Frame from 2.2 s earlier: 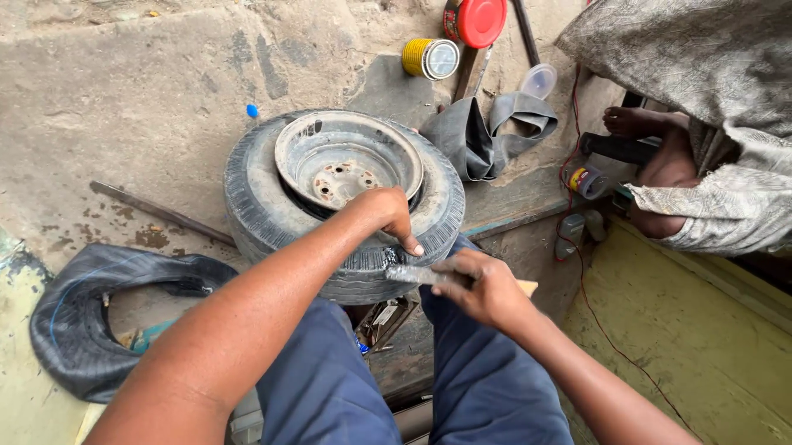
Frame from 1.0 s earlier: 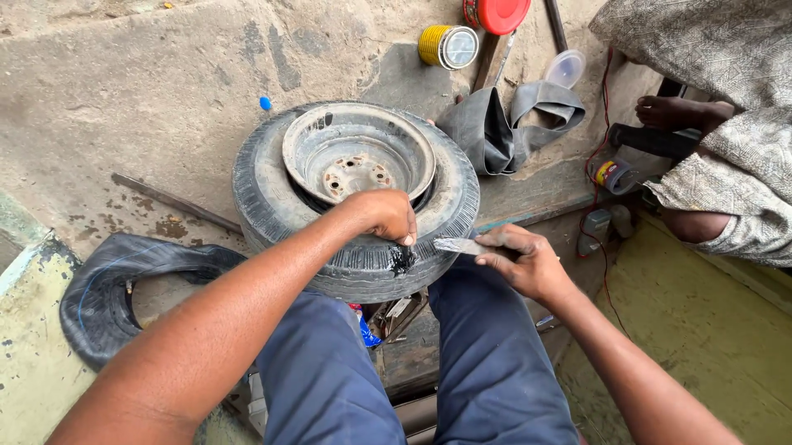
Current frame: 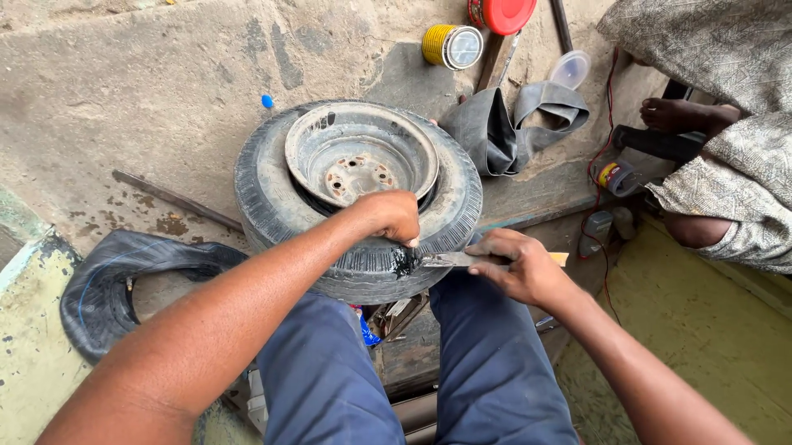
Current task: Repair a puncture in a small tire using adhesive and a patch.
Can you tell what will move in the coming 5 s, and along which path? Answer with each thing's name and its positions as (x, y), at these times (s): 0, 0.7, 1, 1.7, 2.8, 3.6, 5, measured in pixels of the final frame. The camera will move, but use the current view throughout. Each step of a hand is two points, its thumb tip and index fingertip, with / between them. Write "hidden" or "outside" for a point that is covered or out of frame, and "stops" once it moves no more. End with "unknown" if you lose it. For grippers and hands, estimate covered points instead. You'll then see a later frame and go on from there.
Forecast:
small tire on steel rim: (359, 194) (367, 191) (371, 187) (372, 189) (374, 189) (372, 188) (348, 168)
flat metal blade with yellow end: (493, 260) (481, 286) (496, 277) (471, 291) (418, 302) (433, 252) (459, 237)
left hand: (412, 245)/(397, 232) (403, 237)/(408, 242) (412, 250)/(411, 241) (404, 257)/(410, 221) (399, 247)/(402, 205) (371, 271)/(367, 225) (375, 259)/(375, 253)
right hand: (467, 271)/(462, 251) (468, 291)/(470, 274) (489, 281)/(486, 270) (477, 265)/(457, 265) (416, 308)/(409, 308) (408, 265)/(423, 255) (435, 254)/(400, 231)

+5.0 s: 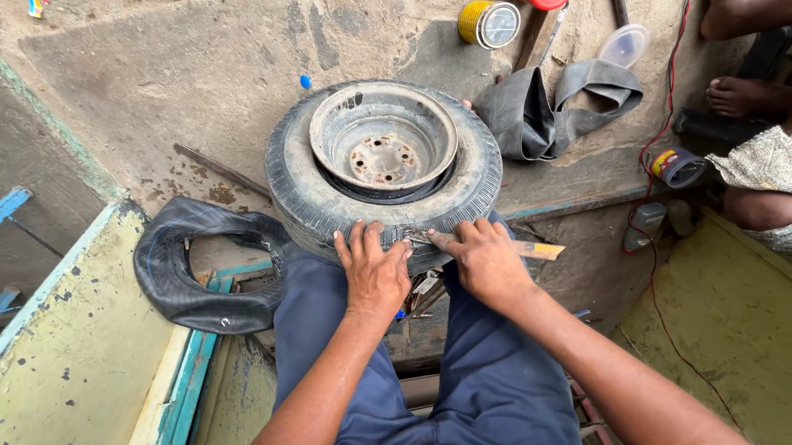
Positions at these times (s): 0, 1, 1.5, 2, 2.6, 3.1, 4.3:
small tire on steel rim: (384, 173) (369, 203) (351, 146) stops
flat metal blade with yellow end: (488, 244) (508, 206) (505, 170) (553, 85) (518, 21) (528, 25) (543, 12)
round metal can lid: (499, 25) (499, 25) outside (534, 2) outside outside outside
left hand: (405, 256)/(406, 251) (411, 153)/(415, 130) (467, 29)/outside (477, 24)/outside (475, 26)/outside (475, 16)/outside outside
right hand: (462, 257)/(430, 233) (494, 181)/(486, 176) (491, 141)/(477, 142) (550, 89)/(549, 77) (512, 7)/(510, 10) (520, 24)/(527, 20) (538, 7)/(539, 2)

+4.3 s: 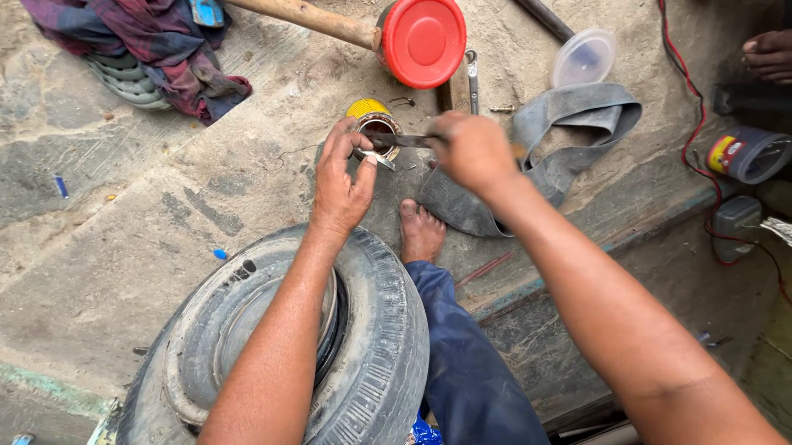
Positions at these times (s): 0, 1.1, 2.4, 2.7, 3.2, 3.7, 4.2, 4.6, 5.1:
flat metal blade with yellow end: (439, 142) (436, 140) (463, 183) (453, 165) (449, 172) (450, 176) (455, 201) (453, 245) (452, 238)
left hand: (369, 162)/(366, 148) (365, 159)/(365, 148) (363, 157)/(367, 148) (367, 154)/(370, 145) (368, 150)/(371, 140) (369, 151)/(374, 140) (375, 142)/(374, 123) (371, 139)/(362, 116) (393, 182)/(371, 120)
right hand: (430, 141)/(430, 134) (445, 141)/(436, 132) (473, 177)/(466, 175) (456, 159)/(446, 153) (452, 176)/(445, 175) (442, 187)/(441, 163) (450, 199)/(460, 210) (444, 241)/(448, 243) (445, 237)/(447, 236)

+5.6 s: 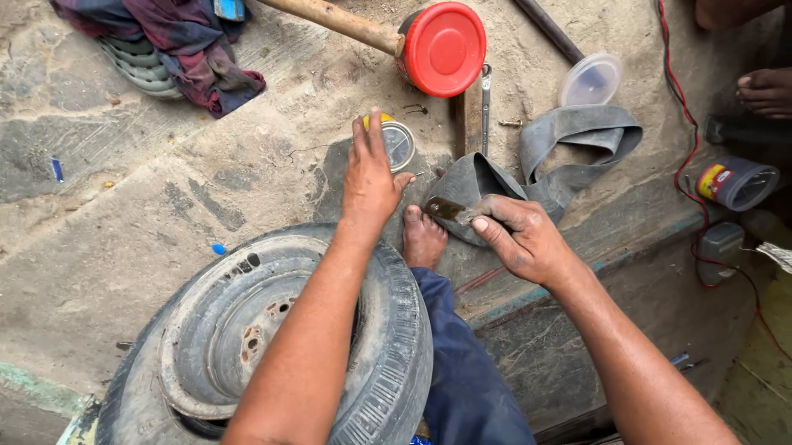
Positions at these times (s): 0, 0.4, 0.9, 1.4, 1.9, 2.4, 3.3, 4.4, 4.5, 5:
small tire on steel rim: (269, 344) (269, 344) (298, 424) outside outside outside outside stops
flat metal blade with yellow end: (480, 221) (490, 250) outside outside outside outside outside outside outside outside
left hand: (412, 175)/(374, 108) (338, 226)/(328, 205) outside/(419, 436) outside outside outside outside outside stops
right hand: (474, 220)/(474, 219) (481, 252)/(484, 250) outside outside outside outside outside outside outside outside

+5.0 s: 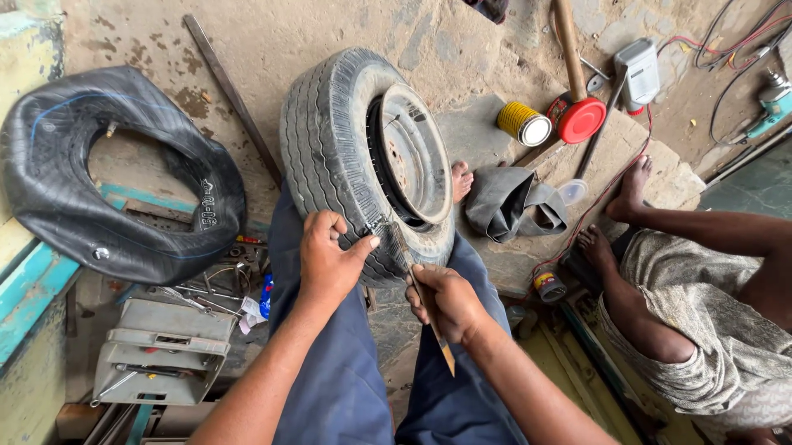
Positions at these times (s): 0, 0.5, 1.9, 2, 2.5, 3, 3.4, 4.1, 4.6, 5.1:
small tire on steel rim: (368, 164) (373, 165) (360, 181) (360, 182) (357, 178) (356, 180) (357, 178) (354, 179) (358, 173) (367, 165)
flat metal blade with yellow end: (423, 300) (410, 307) (411, 250) (409, 252) (422, 253) (429, 286) (407, 243) (466, 253) (428, 207) (406, 216)
left hand: (374, 240)/(342, 234) (375, 239)/(343, 234) (358, 164)/(305, 126) (359, 163)/(305, 125) (368, 159)/(306, 117) (370, 161)/(309, 118) (370, 158)/(307, 116) (367, 162)/(306, 119) (357, 164)/(295, 122) (351, 162)/(288, 119)
right hand: (414, 266)/(407, 284) (407, 272)/(400, 287) (406, 255)/(411, 249) (406, 256)/(409, 249) (412, 253)/(425, 258) (412, 288)/(427, 281) (399, 246)/(416, 262) (450, 257)/(470, 266) (421, 208)/(442, 210) (392, 215)/(413, 231)

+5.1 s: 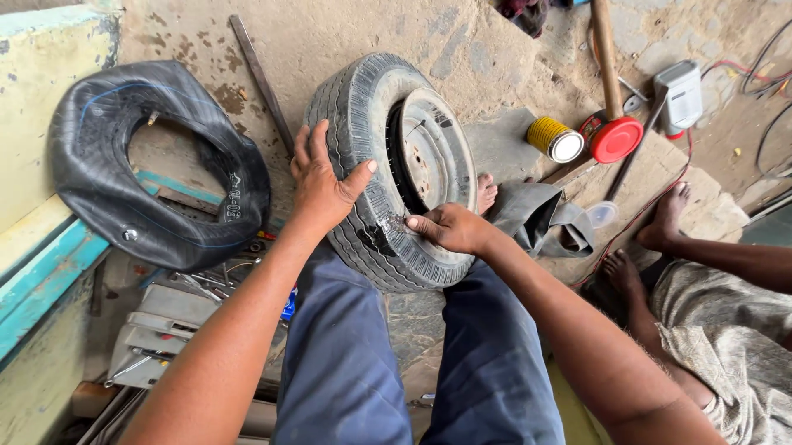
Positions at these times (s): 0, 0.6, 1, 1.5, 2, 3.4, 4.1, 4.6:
small tire on steel rim: (391, 172) (393, 173) (394, 174) (394, 175) (387, 173) (403, 180) stops
flat metal blade with yellow end: (423, 226) (426, 240) (426, 248) (427, 246) (419, 248) (480, 233) (431, 245) (431, 268)
left hand: (376, 168)/(320, 120) (375, 170)/(321, 121) (375, 171)/(322, 122) (374, 172)/(320, 123) (370, 172)/(315, 124) (381, 243)/(315, 235) stops
right hand: (410, 224)/(429, 241) (412, 233)/(439, 258) (412, 235)/(437, 268) (414, 233)/(442, 266) (406, 240)/(432, 272) (465, 231)/(468, 246) (421, 237)/(433, 252) (420, 257)/(430, 271)

